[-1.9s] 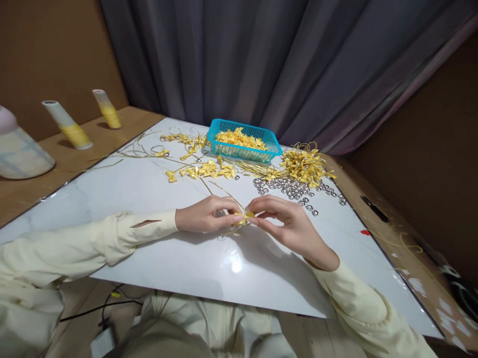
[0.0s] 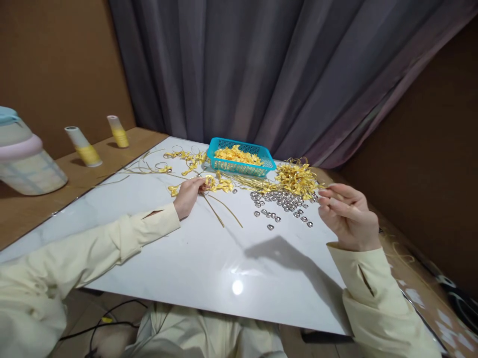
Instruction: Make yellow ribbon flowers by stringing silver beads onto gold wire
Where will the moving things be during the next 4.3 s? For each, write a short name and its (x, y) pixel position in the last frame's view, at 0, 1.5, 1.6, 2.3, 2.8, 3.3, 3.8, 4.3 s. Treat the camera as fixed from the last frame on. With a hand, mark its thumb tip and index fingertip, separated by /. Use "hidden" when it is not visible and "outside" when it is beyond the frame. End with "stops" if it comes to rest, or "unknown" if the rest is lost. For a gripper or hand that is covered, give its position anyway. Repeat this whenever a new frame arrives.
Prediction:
yellow ribbon flower on gold wire: (203, 187) (241, 234) (241, 234) (241, 226) (240, 222) (240, 225) (238, 228) (239, 230)
left hand: (208, 179)/(208, 182) (239, 231)/(235, 241) (239, 232)/(235, 241) (239, 225)/(235, 236) (240, 221)/(236, 231) (240, 222)/(236, 232) (240, 224)/(235, 235) (238, 229)/(235, 239)
right hand: (324, 200)/(322, 187) (251, 229)/(247, 233) (249, 229)/(247, 235) (256, 221)/(252, 225) (264, 221)/(252, 221) (248, 230)/(240, 224) (250, 232)/(240, 228) (248, 230)/(244, 230)

